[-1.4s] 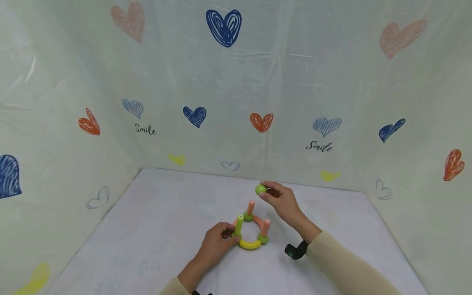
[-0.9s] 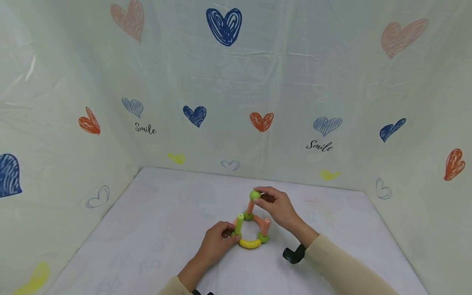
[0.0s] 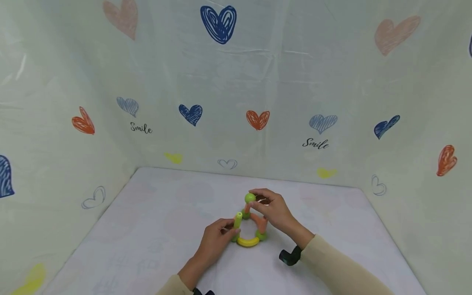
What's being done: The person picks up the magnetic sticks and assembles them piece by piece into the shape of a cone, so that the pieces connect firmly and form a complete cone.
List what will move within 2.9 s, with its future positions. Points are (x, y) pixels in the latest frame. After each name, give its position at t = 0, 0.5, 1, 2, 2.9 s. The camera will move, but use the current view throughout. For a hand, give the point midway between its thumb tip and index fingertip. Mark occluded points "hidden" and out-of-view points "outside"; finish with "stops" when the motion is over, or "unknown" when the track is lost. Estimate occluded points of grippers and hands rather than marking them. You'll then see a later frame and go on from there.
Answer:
left hand: (237, 226) (239, 226) (239, 225) (242, 212) (250, 207)
right hand: (247, 200) (244, 205) (244, 206) (260, 218) (255, 225)

